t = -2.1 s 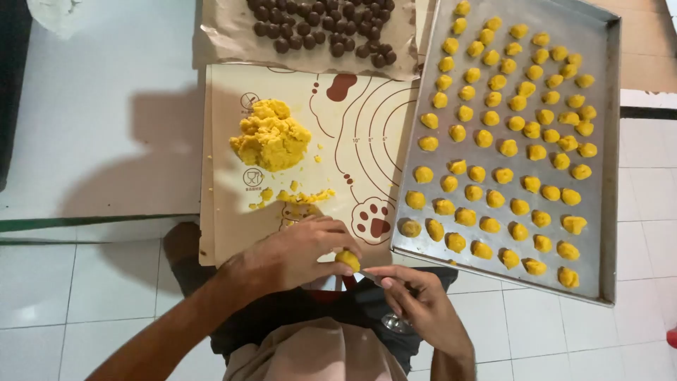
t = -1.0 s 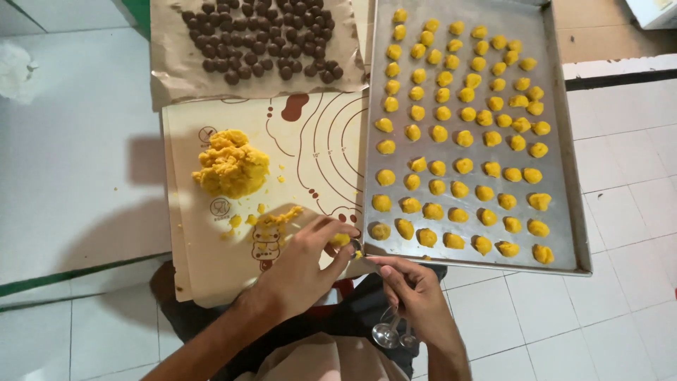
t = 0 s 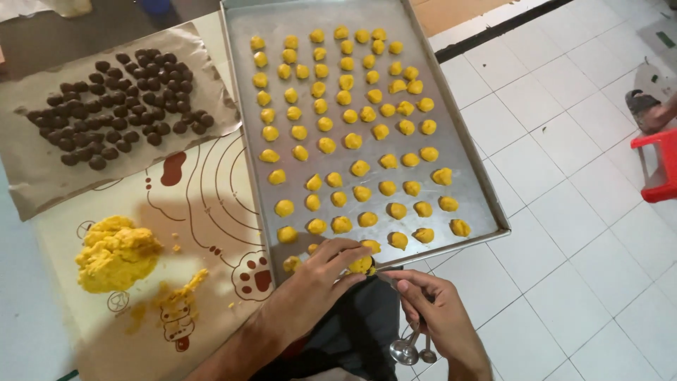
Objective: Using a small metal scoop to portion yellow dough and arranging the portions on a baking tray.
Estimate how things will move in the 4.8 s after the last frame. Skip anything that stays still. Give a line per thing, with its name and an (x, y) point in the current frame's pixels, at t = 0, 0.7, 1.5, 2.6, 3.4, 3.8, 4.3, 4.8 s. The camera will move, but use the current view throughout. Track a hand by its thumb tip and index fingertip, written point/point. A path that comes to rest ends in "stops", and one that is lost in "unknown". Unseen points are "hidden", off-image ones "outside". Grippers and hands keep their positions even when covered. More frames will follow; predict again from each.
metal measuring spoon set: (400, 298) (422, 302) (449, 268) (466, 199) (467, 216) (466, 217) (461, 225) (453, 236)
yellow dough ball: (361, 264) (385, 264) (412, 234) (398, 21) (396, 29) stops
left hand: (363, 276)/(371, 251) (389, 278)/(394, 248) (410, 247)/(435, 224) (401, 30)/(407, 16) (375, 38)/(380, 24) (362, 46)/(361, 29) (358, 45)/(360, 27) (370, 125)/(370, 112)
right hand: (399, 280)/(381, 272) (421, 283)/(403, 274) (445, 251)/(426, 245) (476, 197)/(460, 198) (482, 213)/(465, 215) (478, 216)/(461, 218) (474, 222)/(459, 224) (460, 233)/(442, 230)

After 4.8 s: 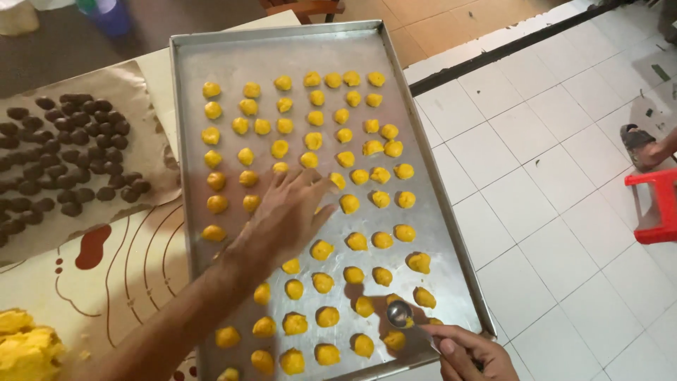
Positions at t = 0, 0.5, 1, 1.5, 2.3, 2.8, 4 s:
metal measuring spoon set: (432, 341) outside outside outside outside outside outside
left hand: (335, 209)/(337, 192) (252, 371)/(257, 342) outside outside outside/(116, 375) outside outside/(101, 364)
right hand: (439, 341)/(419, 328) outside/(358, 367) outside outside outside outside outside

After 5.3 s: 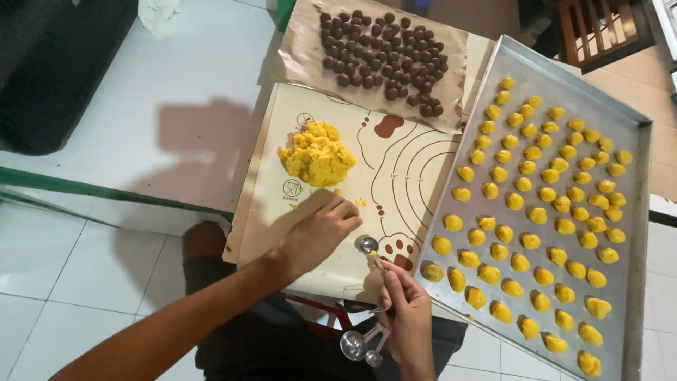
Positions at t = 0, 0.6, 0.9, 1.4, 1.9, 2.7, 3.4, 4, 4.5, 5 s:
metal measuring spoon set: (381, 291) (373, 283) (380, 283) (376, 278) (376, 281) (372, 281) (370, 272) (370, 271) (369, 269) (364, 275)
yellow dough ball: hidden hidden (371, 235) (367, 229) (363, 231) hidden hidden (363, 225) (357, 221) (349, 230)
left hand: (336, 227)/(356, 225) (337, 244)/(380, 224) (353, 219)/(382, 199) (322, 206)/(327, 190) (323, 174)/(320, 149) (361, 241)/(373, 222) (357, 249)/(375, 212) (357, 248)/(370, 206) (356, 238)/(370, 197) (363, 246)/(374, 223)
right hand: (388, 272)/(377, 260) (380, 259)/(371, 246) (390, 266)/(380, 252) (385, 260)/(375, 248) (383, 262)/(374, 248) (378, 261)/(367, 248) (381, 253)/(369, 240) (379, 251)/(367, 237) (375, 246)/(362, 232) (369, 250)/(358, 236)

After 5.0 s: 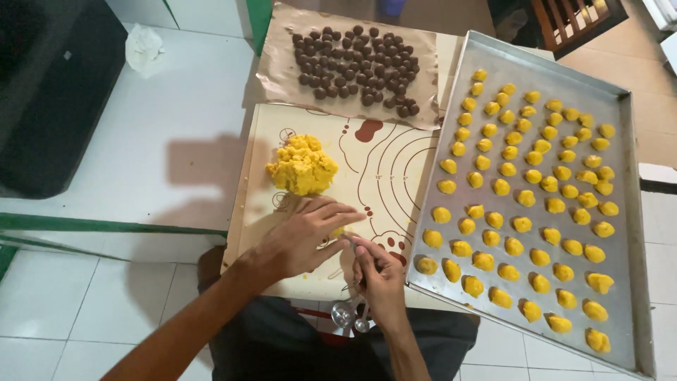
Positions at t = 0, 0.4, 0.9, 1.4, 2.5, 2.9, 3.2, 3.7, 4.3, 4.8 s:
metal measuring spoon set: (357, 273) (358, 270) (360, 267) (362, 271) (382, 286) (396, 293) (389, 291) (388, 292) (388, 296) (390, 287)
yellow dough ball: (336, 231) (334, 224) (342, 217) (345, 221) (347, 248) (364, 258) (365, 249) (365, 249) (365, 253) (368, 245)
left hand: (351, 244)/(359, 221) (348, 241)/(348, 221) (320, 226)/(321, 209) (348, 238)/(354, 199) (353, 262)/(365, 250) (360, 264)/(375, 250) (360, 266)/(372, 229) (361, 267)/(372, 226) (365, 261)/(374, 243) (353, 238)/(365, 222)
right hand: (358, 248)/(347, 236) (359, 247)/(347, 236) (365, 242)/(353, 229) (367, 246)/(355, 233) (380, 265)/(362, 260) (398, 273)/(379, 265) (394, 270)/(379, 259) (392, 272)/(377, 261) (393, 275)/(378, 263) (396, 269)/(383, 258)

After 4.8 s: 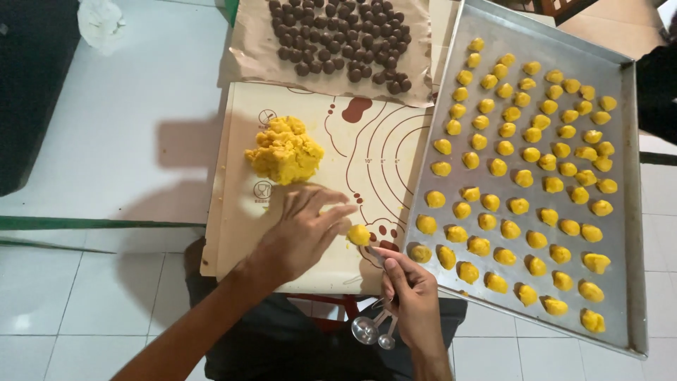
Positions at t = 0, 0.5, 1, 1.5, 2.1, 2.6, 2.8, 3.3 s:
metal measuring spoon set: (383, 278) (391, 298) (404, 306) (407, 313) (410, 314) (417, 313) (413, 301) (426, 286)
yellow dough ball: (359, 235) (358, 262) (372, 269) (377, 277) (376, 266) (387, 271) (385, 259) (397, 237)
left hand: (342, 230)/(354, 211) (361, 276)/(369, 261) (364, 274)/(385, 252) (362, 272)/(389, 268) (373, 283)/(391, 265) (380, 279)/(397, 261) (384, 268)/(393, 254) (406, 245)/(411, 231)
right hand: (388, 260)/(375, 248) (393, 281)/(372, 273) (403, 286)/(385, 275) (407, 296)/(389, 284) (413, 290)/(394, 280) (420, 291)/(402, 278) (416, 277)/(397, 266) (429, 262)/(410, 250)

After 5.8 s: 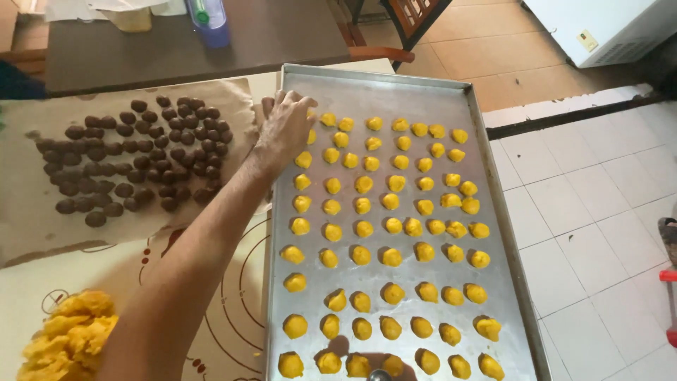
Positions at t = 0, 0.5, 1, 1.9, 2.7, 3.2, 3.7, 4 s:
yellow dough ball: (311, 113) (326, 119) stops
left hand: (316, 118)/(318, 105) (258, 268)/(267, 252) outside (93, 347)/(91, 321) outside outside outside outside

